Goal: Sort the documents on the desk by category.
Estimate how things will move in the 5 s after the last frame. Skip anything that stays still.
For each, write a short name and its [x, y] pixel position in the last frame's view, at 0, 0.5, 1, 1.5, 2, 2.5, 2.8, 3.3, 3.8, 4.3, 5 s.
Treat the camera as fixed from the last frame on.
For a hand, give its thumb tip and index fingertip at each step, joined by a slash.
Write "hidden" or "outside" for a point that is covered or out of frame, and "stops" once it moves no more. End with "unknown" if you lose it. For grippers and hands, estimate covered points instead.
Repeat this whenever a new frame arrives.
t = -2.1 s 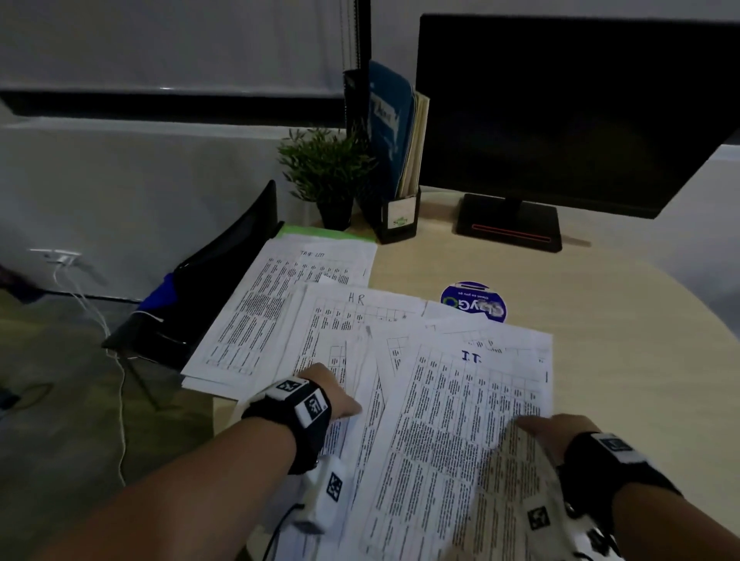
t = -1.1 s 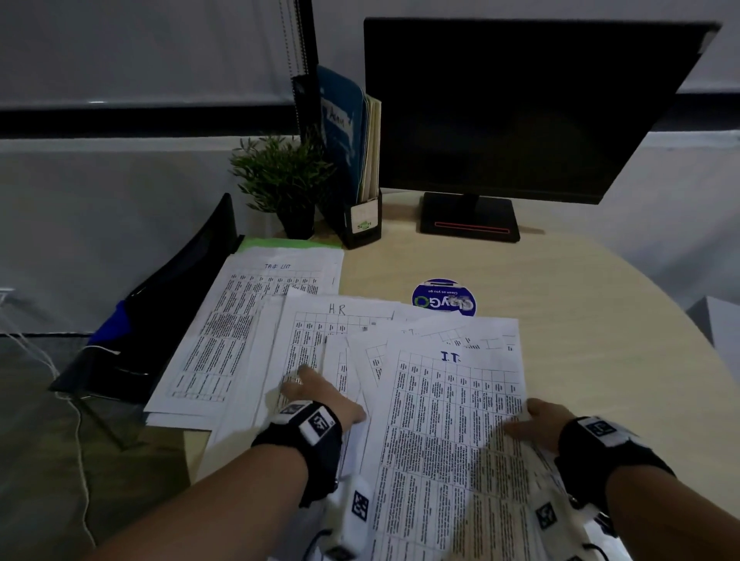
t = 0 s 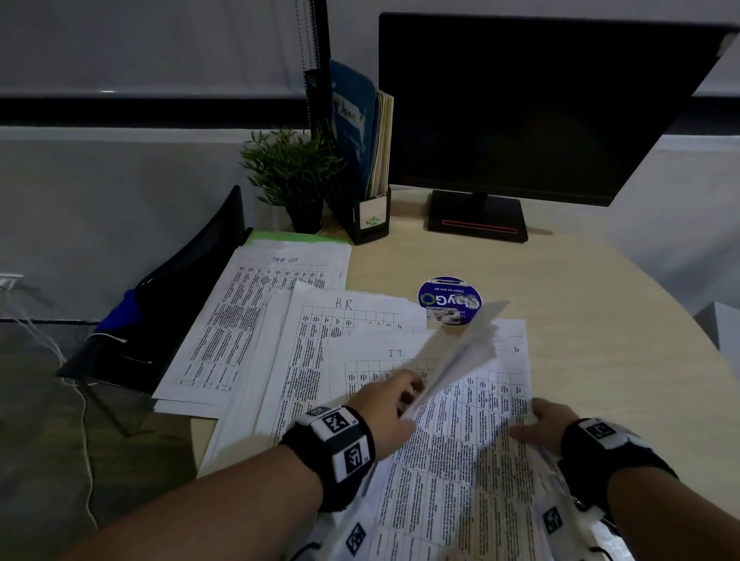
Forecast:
stack of papers marked IT: [453, 445] [453, 447] [455, 444] [455, 446] [463, 448] [458, 446] [458, 446] [472, 430] [473, 442] [474, 457] [484, 456]
left hand: [410, 416]/[416, 387] [382, 393]/[357, 381] [381, 402]/[368, 373] [376, 407]/[368, 382] [429, 424]/[443, 355] [428, 386]/[391, 342] [394, 405]/[380, 361] [418, 400]/[416, 380] [409, 417]/[411, 407] [359, 360]/[347, 322] [373, 385]/[364, 340]
right hand: [507, 429]/[521, 418] [508, 431]/[524, 422] [509, 432]/[525, 419] [511, 433]/[521, 419] [512, 436]/[520, 418] [511, 435]/[522, 423] [509, 433]/[524, 425] [510, 408]/[548, 403] [518, 416]/[511, 406] [541, 452]/[528, 444] [553, 469]/[542, 464]

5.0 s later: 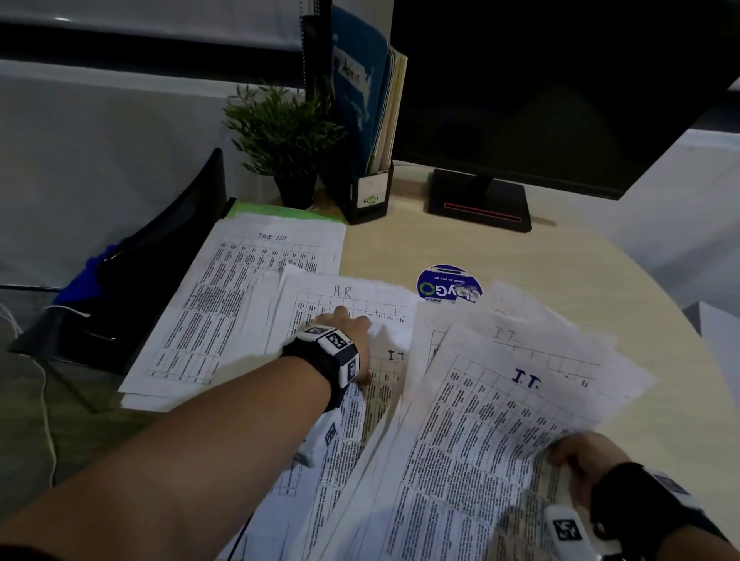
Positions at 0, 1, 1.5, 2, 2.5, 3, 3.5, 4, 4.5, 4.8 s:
stack of papers marked IT: [480, 457] [480, 454] [476, 453] [473, 452] [438, 452] [525, 340] outside [698, 342] [710, 370] [705, 409]
left hand: [367, 381]/[358, 331] [371, 387]/[373, 331] [373, 388]/[371, 323] [388, 363]/[379, 323] [377, 390]/[346, 388] [473, 347]/[457, 317] [645, 308]/[629, 264] [681, 339]/[636, 296] [635, 316]/[618, 291] [643, 360]/[644, 343]
right hand: [553, 475]/[538, 466] [552, 475]/[538, 462] [547, 468]/[537, 461] [559, 468]/[549, 458] [509, 426]/[510, 411] [603, 378]/[592, 347] outside outside outside outside

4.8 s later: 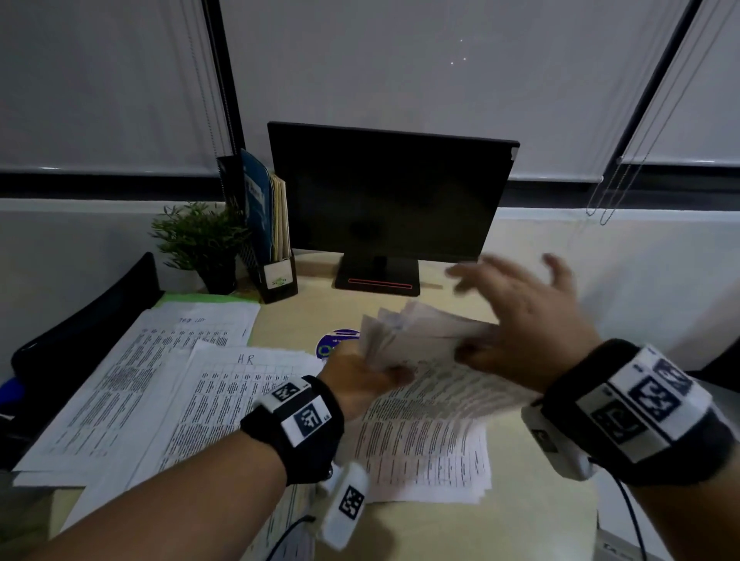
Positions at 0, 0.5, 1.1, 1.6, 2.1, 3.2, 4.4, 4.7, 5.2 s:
stack of papers marked IT: [428, 399] [466, 357] [434, 390] [467, 324] [442, 387] [448, 391] [462, 318] [453, 373] [456, 365]
left hand: [410, 374]/[402, 360] [342, 394]/[335, 382] [338, 381]/[329, 354] [361, 336]/[353, 328] [364, 342]/[353, 335] [371, 370]/[359, 330] [418, 295]/[396, 275] [401, 336]/[379, 309] [395, 307]/[384, 286]
right hand: [451, 347]/[444, 273] [539, 312]/[549, 304] [522, 406]/[526, 373] [554, 334]/[572, 324] [535, 371]/[586, 353] [569, 330]/[569, 348] [524, 317]/[535, 298] [519, 339]/[551, 330] [526, 328]/[558, 317]

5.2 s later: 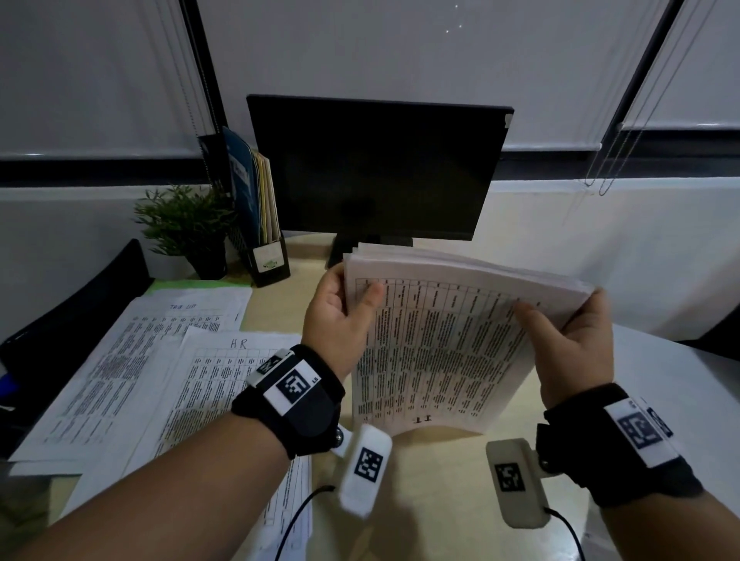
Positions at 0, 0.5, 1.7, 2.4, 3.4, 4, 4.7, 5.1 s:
stack of papers marked IT: [445, 341] [445, 339] [433, 321] [438, 340] [450, 345] [453, 372] [476, 359] [493, 364]
left hand: [381, 285]/[369, 263] [404, 293]/[361, 241] [382, 302]/[380, 286] [397, 307]/[373, 277] [386, 354]/[391, 341] [451, 313]/[457, 312] [418, 371]/[404, 372] [429, 380]/[422, 355]
right hand: [517, 302]/[550, 289] [519, 299]/[552, 272] [520, 321]/[519, 286] [492, 315]/[527, 303] [527, 285]/[544, 285] [475, 334]/[469, 327] [533, 372]/[537, 371] [540, 375]/[549, 381]

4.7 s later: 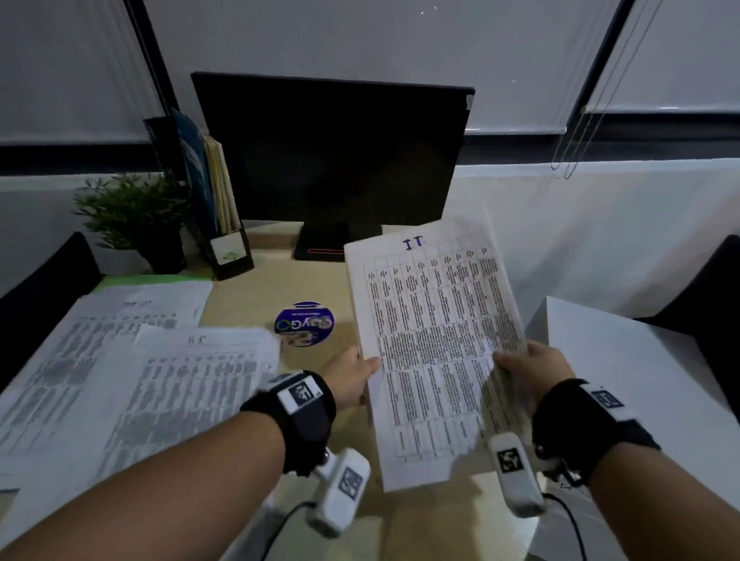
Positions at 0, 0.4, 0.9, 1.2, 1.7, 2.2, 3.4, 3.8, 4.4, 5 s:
stack of papers marked IT: [437, 347] [456, 351] stops
stack of papers marked HR: [179, 399] [179, 399] [179, 399] [179, 399] [179, 399] [200, 436] [239, 421] [237, 345] [283, 340] [343, 352]
single printed sheet marked HR: hidden hidden hidden hidden hidden hidden [110, 369] [110, 369] [156, 451] [173, 409]
left hand: [380, 361]/[368, 363] [394, 369]/[388, 344] [400, 366]/[391, 361] [399, 371]/[394, 378] [351, 363]/[340, 342] [165, 415]/[130, 413] [182, 406]/[201, 371] [190, 352]/[195, 321] [199, 395]/[199, 356] [201, 483]/[205, 411]
right hand: [494, 357]/[499, 355] [502, 359]/[512, 364] [513, 360]/[509, 364] [510, 361]/[507, 360] [537, 363]/[546, 360] [325, 441]/[340, 425] [282, 407]/[333, 406] [280, 355]/[306, 340] [345, 324]/[349, 318] [392, 338]/[401, 326]

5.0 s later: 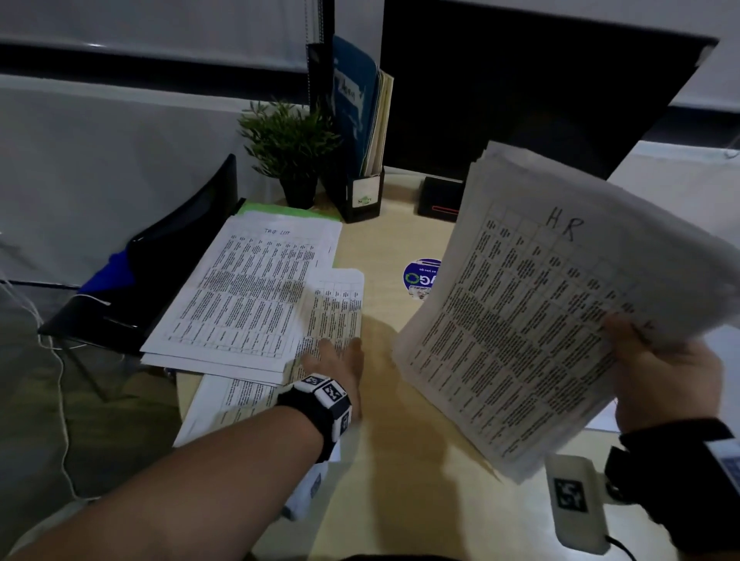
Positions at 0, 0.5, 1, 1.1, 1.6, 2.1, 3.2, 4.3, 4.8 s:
single printed sheet marked HR: [327, 335] hidden hidden hidden hidden hidden [461, 448] stops

